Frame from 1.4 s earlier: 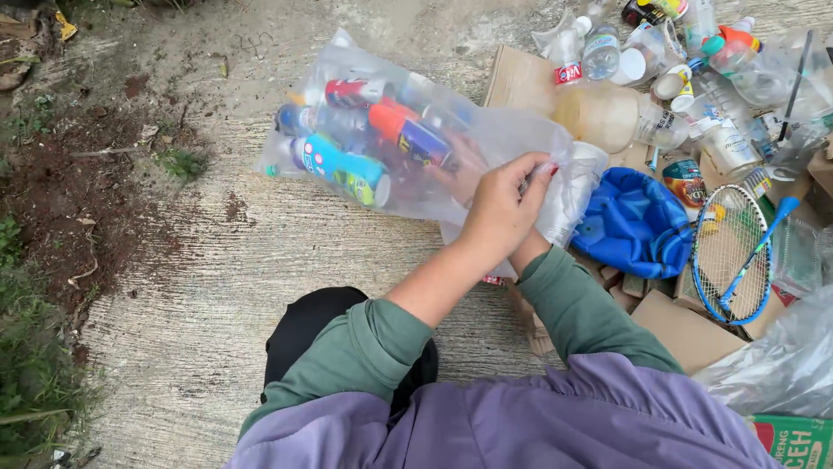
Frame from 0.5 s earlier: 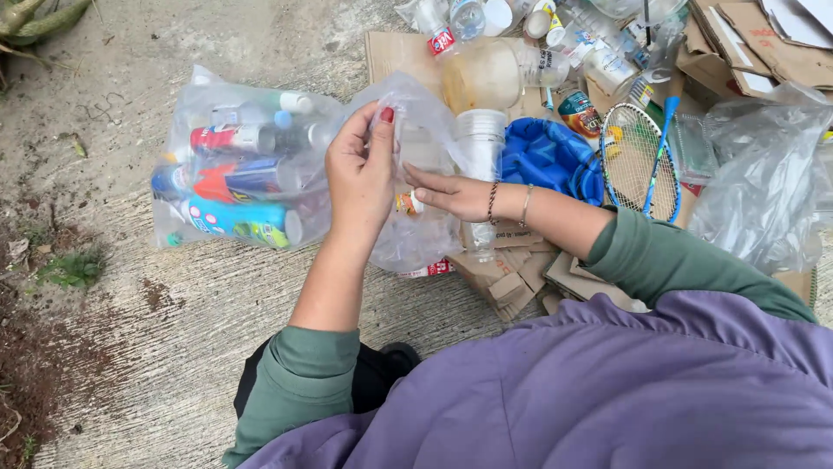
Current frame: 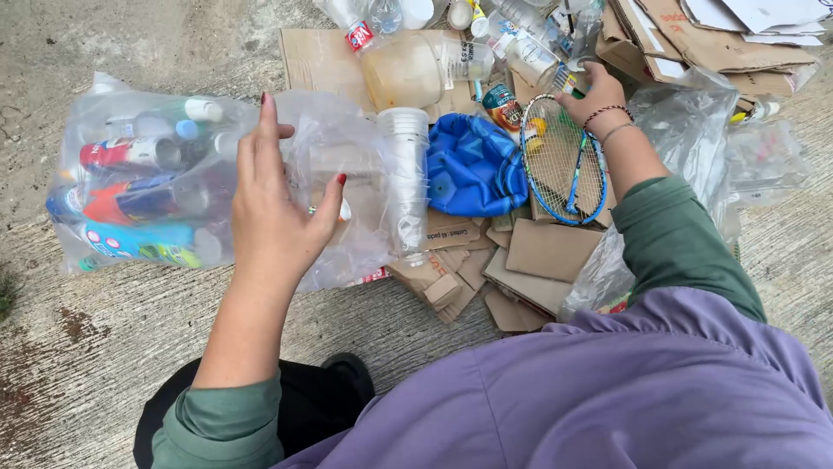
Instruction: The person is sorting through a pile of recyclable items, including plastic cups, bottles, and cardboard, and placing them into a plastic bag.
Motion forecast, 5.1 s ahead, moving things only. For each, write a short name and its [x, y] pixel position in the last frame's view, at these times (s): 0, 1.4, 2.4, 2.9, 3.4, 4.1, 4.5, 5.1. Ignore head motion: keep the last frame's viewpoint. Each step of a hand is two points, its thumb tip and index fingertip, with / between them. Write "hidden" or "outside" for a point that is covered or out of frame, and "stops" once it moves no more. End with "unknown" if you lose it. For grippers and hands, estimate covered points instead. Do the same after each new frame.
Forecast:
translucent plastic collection bag: [228, 182] [195, 179] [220, 182] [236, 165] [265, 140] [243, 179] stops
clear plastic bottle: [531, 57] [229, 130] [204, 141] stops
clear plastic cup: outside outside hidden hidden hidden [458, 59] [420, 173] [377, 183]
left hand: [332, 171]/[275, 102] [327, 230]/[316, 196] [312, 199]/[306, 158] [301, 161]/[272, 115] [325, 197]/[270, 131] [410, 188]/[372, 123] [448, 225]/[393, 130] [409, 222]/[365, 158]
right hand: [556, 97]/[586, 62] [248, 156]/[265, 127] [345, 198]/[320, 170] [510, 72]/[524, 40] [472, 67]/[481, 11] [450, 102]/[469, 33] [437, 218]/[418, 140] [468, 183]/[466, 160]

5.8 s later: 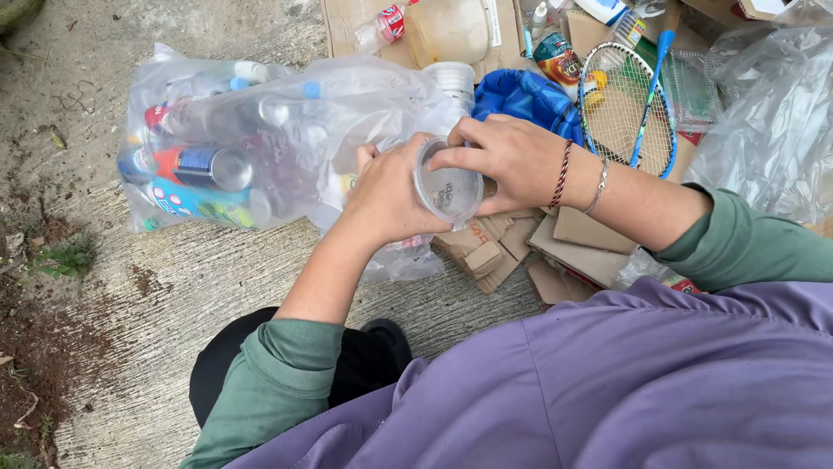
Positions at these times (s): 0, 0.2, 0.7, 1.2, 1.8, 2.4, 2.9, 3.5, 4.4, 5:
clear plastic cup: [448, 180] [449, 184] [456, 186] [448, 173] [454, 180] [412, 134] [423, 140] [457, 154] [449, 144] [438, 133]
tall stack of clear plastic cups: [449, 91] [449, 91] [449, 91] [449, 91] [449, 91] [457, 118] [513, 62] [703, 63] stops
short stack of clear plastic cups: hidden hidden hidden hidden hidden [457, 202] [550, 175] [490, 66] [470, 196] [470, 196]
left hand: [453, 229]/[439, 154] [452, 235]/[442, 160] [455, 232]/[450, 165] [454, 220]/[448, 158] [451, 225]/[441, 143] [442, 168]/[398, 112] [452, 170]/[405, 108] [478, 190]/[457, 131] [462, 171]/[431, 108] [447, 147]/[416, 109]
right hand: [472, 216]/[429, 165] [477, 217]/[430, 170] [467, 223]/[433, 169] [471, 220]/[446, 174] [451, 167]/[438, 138] [452, 158]/[497, 113] [548, 114]/[518, 116] [520, 59]/outside [458, 135]/[451, 108] [460, 127]/[450, 101]

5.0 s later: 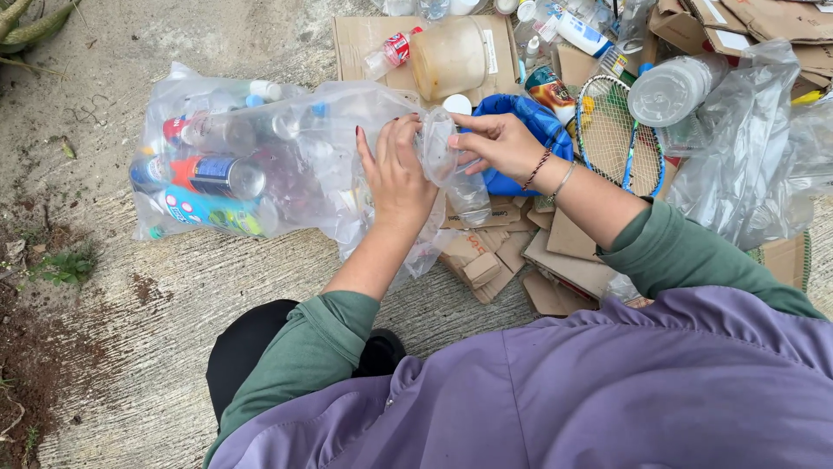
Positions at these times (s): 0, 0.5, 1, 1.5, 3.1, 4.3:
clear plastic cup: [433, 149] [445, 167] [417, 128] [428, 147] [447, 147] [397, 169]
tall stack of clear plastic cups: [674, 90] [674, 90] [674, 90] [674, 90] [567, 29] [475, 166]
short stack of clear plastic cups: [469, 195] [469, 195] [462, 188] [465, 69] [457, 128] [417, 170]
left hand: [441, 162]/[414, 125] [454, 201]/[443, 128] [455, 158]/[392, 104] [463, 172]/[419, 127] [463, 185]/[429, 138] [386, 174]/[378, 111]
right hand: [453, 143]/[445, 120] [461, 157]/[444, 127] [449, 194]/[470, 128] [462, 115]/[521, 62] [646, 19]/[637, 22] [509, 148]/[486, 167]

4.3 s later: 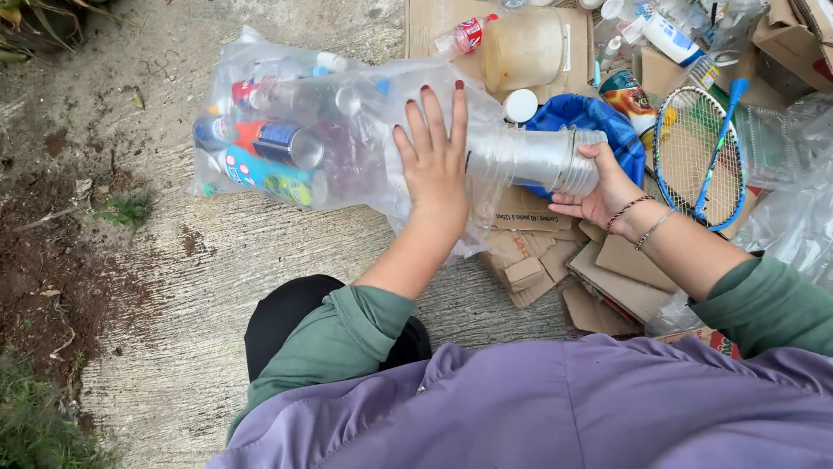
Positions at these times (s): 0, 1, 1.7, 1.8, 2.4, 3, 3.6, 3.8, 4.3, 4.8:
translucent plastic collection bag: [345, 137] [354, 141] [358, 141] [355, 138] [365, 143] [353, 123] [366, 110] [354, 111] [354, 116] [361, 118]
clear plastic cup: [471, 150] [342, 192] [331, 203] [331, 203] [331, 203] hidden hidden hidden hidden hidden
tall stack of clear plastic cups: [540, 159] [418, 181] [411, 199] stops
short stack of clear plastic cups: [492, 154] [368, 189] [351, 204] [351, 204] hidden hidden hidden hidden hidden hidden
small white jar: [521, 107] [521, 107] [521, 107] [521, 107] [519, 101] [387, 158] stops
small clear bottle with red label: [463, 36] [463, 36] [463, 36] [463, 36] [463, 36] [463, 36] [484, 20] outside hidden hidden
left hand: [449, 155]/[455, 89] [417, 219]/[413, 207] [420, 180]/[423, 153] [430, 182]/[433, 172] [399, 160]/[404, 135] [368, 132]/[365, 113] [359, 122]/[329, 116] [364, 116]/[342, 125] [404, 125]/[390, 132] [409, 100]/[404, 119]
right hand: [581, 145]/[549, 161] [455, 199]/[471, 153] [489, 183]/[486, 177] [521, 148]/[520, 154] [509, 110]/[536, 91] [477, 97]/[467, 91] [464, 50]/[451, 43] [474, 14]/outside [406, 178]/[397, 151] [614, 83]/[614, 84]

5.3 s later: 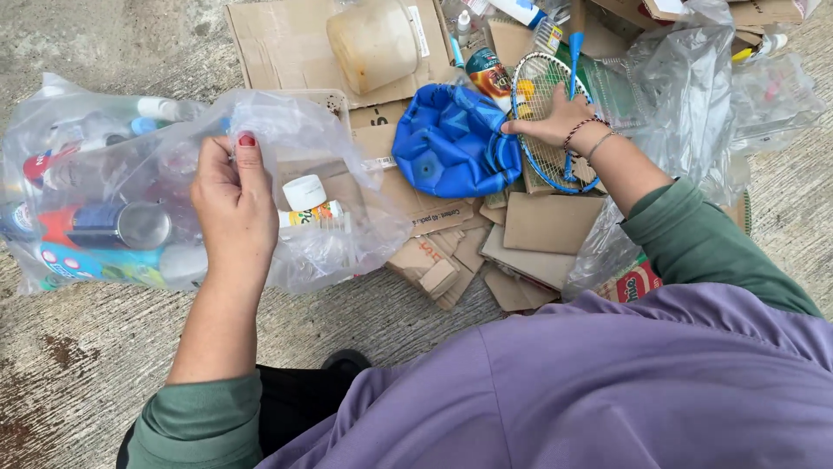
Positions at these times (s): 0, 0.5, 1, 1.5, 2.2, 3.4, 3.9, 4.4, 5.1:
translucent plastic collection bag: [195, 189] [164, 201] [151, 219] [148, 215] [165, 193] [149, 182] [162, 188] [167, 195] [148, 195]
bent blue badminton racket: [557, 124] [593, 105] [542, 290] [599, 213] [405, 210] [292, 176] [325, 185] [325, 156] [351, 179]
left hand: [249, 138]/[253, 163] [247, 125]/[252, 151] [234, 115]/[239, 137] [206, 92]/[210, 122] [330, 128]/[320, 131] [337, 157]/[320, 159] [343, 159]/[326, 160] [334, 154]/[315, 157] [308, 149]/[308, 144]
right hand: [509, 128]/[570, 84] [636, 54]/[636, 32] [527, 230]/[489, 206] [584, 168]/[556, 151] [378, 163]/[366, 151] [338, 113]/[331, 117] [381, 177]/[359, 178] [367, 161]/[356, 159] [396, 172]/[380, 167]

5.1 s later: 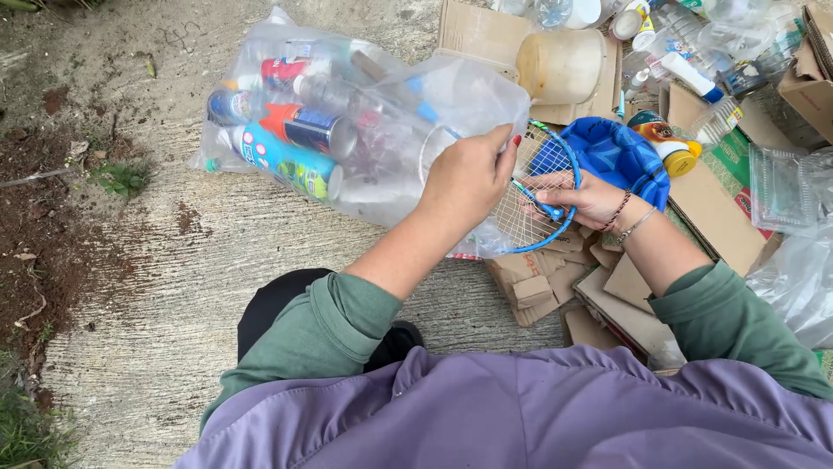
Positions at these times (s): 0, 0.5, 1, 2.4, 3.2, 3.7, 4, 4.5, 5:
translucent plastic collection bag: [364, 130] [361, 115] [386, 128] [375, 124] [398, 107] [425, 116] [437, 122] [394, 127] [369, 123]
bent blue badminton racket: [501, 185] [403, 124] [398, 129] [427, 127] [427, 127] [427, 127] [427, 127] [427, 127] hidden
clear bottle with yellow cap: [716, 124] [716, 124] [716, 124] [465, 135] [389, 109] [398, 102] stops
orange and teal bottle with yellow lid: [662, 143] [662, 143] [662, 143] [662, 143] [662, 143] [662, 143] [703, 100] [518, 144] [337, 92]
left hand: [513, 143]/[508, 139] [515, 153]/[504, 154] [495, 115]/[503, 122] [522, 147]/[529, 134] [517, 140]/[528, 136] [525, 150]/[521, 92] [496, 151]/[522, 66] [513, 140]/[511, 105] [480, 156]/[488, 125]
right hand: [541, 194]/[522, 184] [449, 155]/[442, 151] [463, 162]/[480, 171] [438, 138]/[429, 119] [414, 128]/[397, 102] [675, 129]/[661, 112] [656, 130]/[661, 116] [516, 177]/[517, 146] [400, 144]/[386, 134]

